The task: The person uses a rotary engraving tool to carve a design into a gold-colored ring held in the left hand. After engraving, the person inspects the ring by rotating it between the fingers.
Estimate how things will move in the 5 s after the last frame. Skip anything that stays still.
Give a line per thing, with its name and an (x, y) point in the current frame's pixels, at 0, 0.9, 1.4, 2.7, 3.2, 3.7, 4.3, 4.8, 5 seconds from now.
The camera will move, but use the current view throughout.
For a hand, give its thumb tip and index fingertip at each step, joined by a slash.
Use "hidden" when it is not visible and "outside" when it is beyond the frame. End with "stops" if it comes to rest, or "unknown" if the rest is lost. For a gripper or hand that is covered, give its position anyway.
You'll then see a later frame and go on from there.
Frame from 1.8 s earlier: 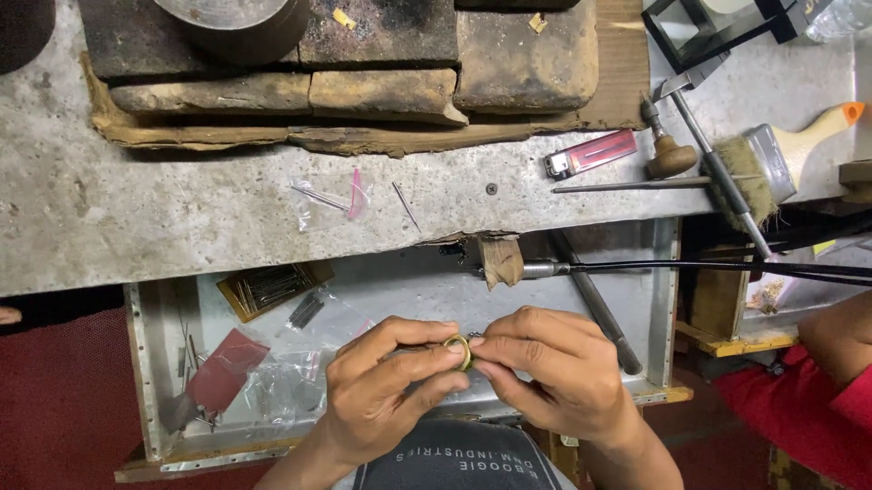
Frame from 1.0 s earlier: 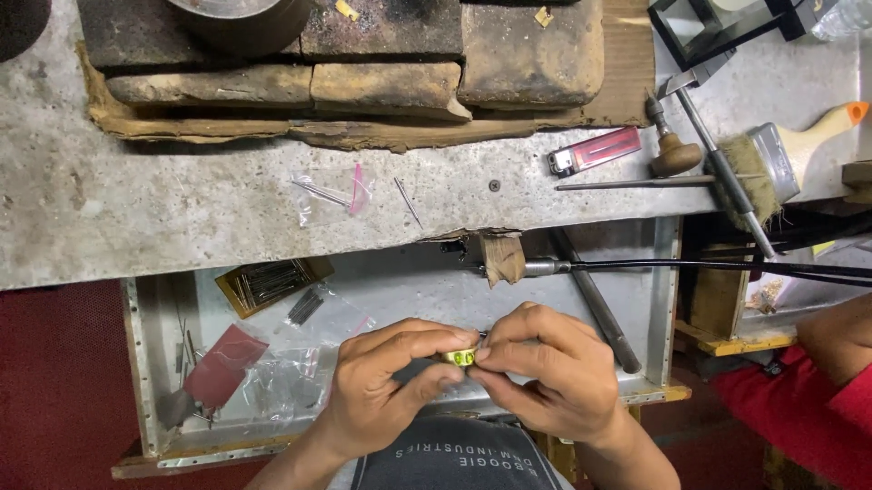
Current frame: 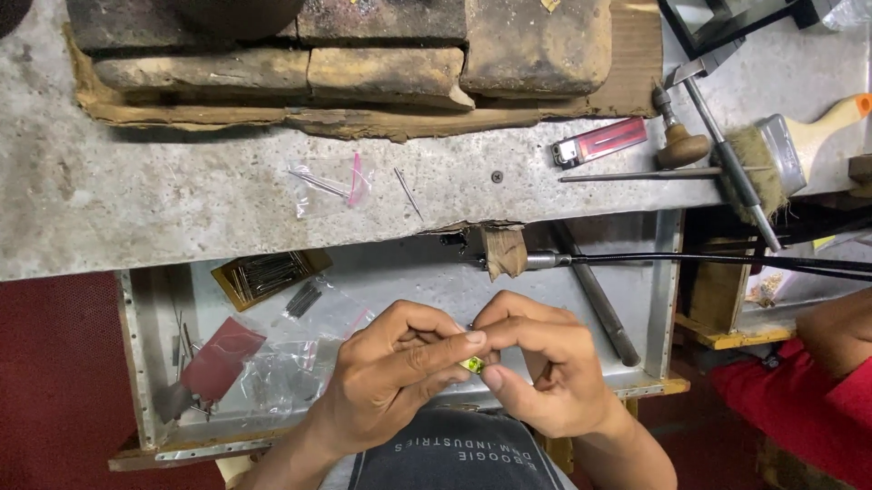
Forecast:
left hand: (465, 367)/(472, 335) (464, 364)/(480, 336) (450, 369)/(463, 338) (473, 407)/(462, 358) (471, 406)/(465, 367) (468, 391)/(465, 369) (472, 402)/(464, 365) stops
right hand: (484, 370)/(465, 350) (470, 363)/(480, 365) (472, 381)/(474, 351) (490, 372)/(480, 342) (494, 376)/(487, 346) stops

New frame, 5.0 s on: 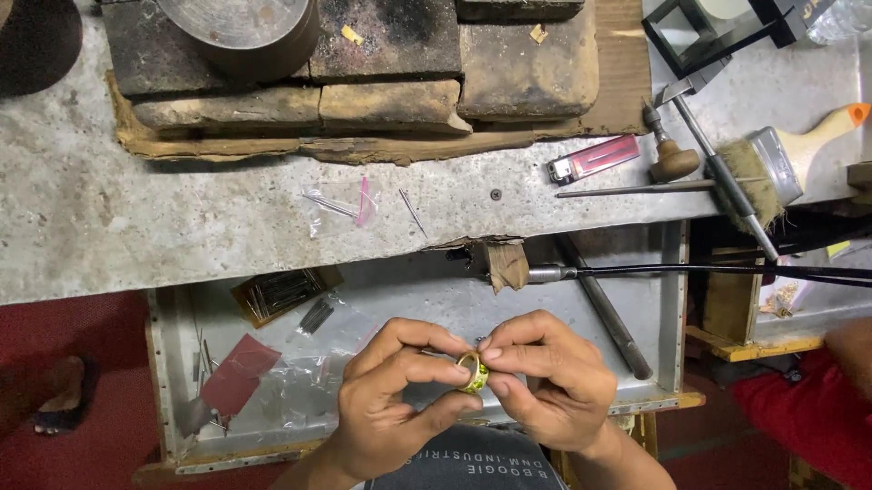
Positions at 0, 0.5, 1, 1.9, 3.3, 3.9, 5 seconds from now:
left hand: (474, 402)/(464, 375) (478, 399)/(465, 368) (476, 398)/(467, 368) (470, 388)/(466, 367) (489, 421)/(469, 363) (483, 410)/(473, 362) (486, 420)/(469, 361)
right hand: (494, 377)/(489, 355) (489, 381)/(484, 359) (486, 380)/(482, 359) (486, 380)/(515, 366) (497, 391)/(508, 379) (495, 391)/(505, 377) (495, 390)/(499, 374)

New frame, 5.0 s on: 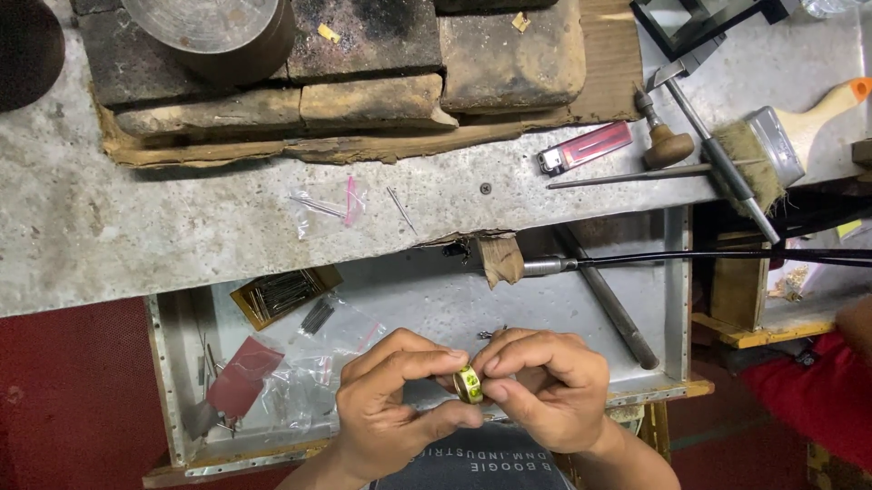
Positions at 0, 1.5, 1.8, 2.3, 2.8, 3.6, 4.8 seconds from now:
gold-colored ring: (467, 384) (470, 370) (475, 368) (479, 370) (475, 364) (468, 362) (474, 374)
left hand: (478, 416)/(460, 357) (469, 395)/(461, 357) (472, 387)/(464, 358) (474, 383)/(470, 356) (472, 387)/(461, 343) (469, 387)/(457, 344) (481, 405)/(465, 346)
right hand: (487, 385)/(491, 369) (485, 380)/(472, 366) (481, 375)/(464, 365) (478, 375)/(485, 381) (480, 368)/(471, 370) (477, 379)/(478, 361) (489, 390)/(486, 365)

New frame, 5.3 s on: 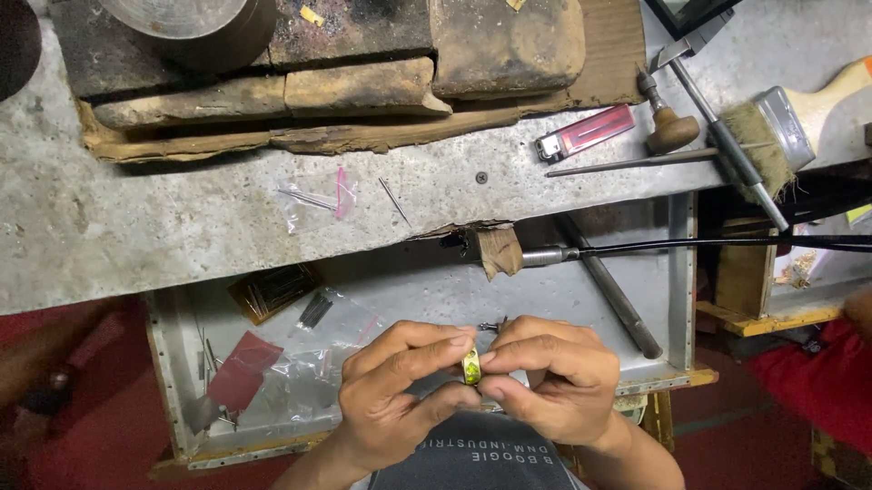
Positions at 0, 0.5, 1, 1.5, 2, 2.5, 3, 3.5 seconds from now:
left hand: (472, 398)/(462, 343) (474, 389)/(457, 352) (474, 384)/(458, 342) (470, 372)/(454, 347) (471, 386)/(455, 338) (471, 388)/(455, 335) (473, 378)/(464, 339) (474, 377)/(476, 345)
right hand: (484, 386)/(483, 362) (486, 377)/(482, 357) (484, 375)/(489, 365) (483, 366)/(485, 365) (486, 379)/(490, 368) (485, 380)/(491, 365) (487, 369)/(471, 360) (484, 369)/(489, 377)

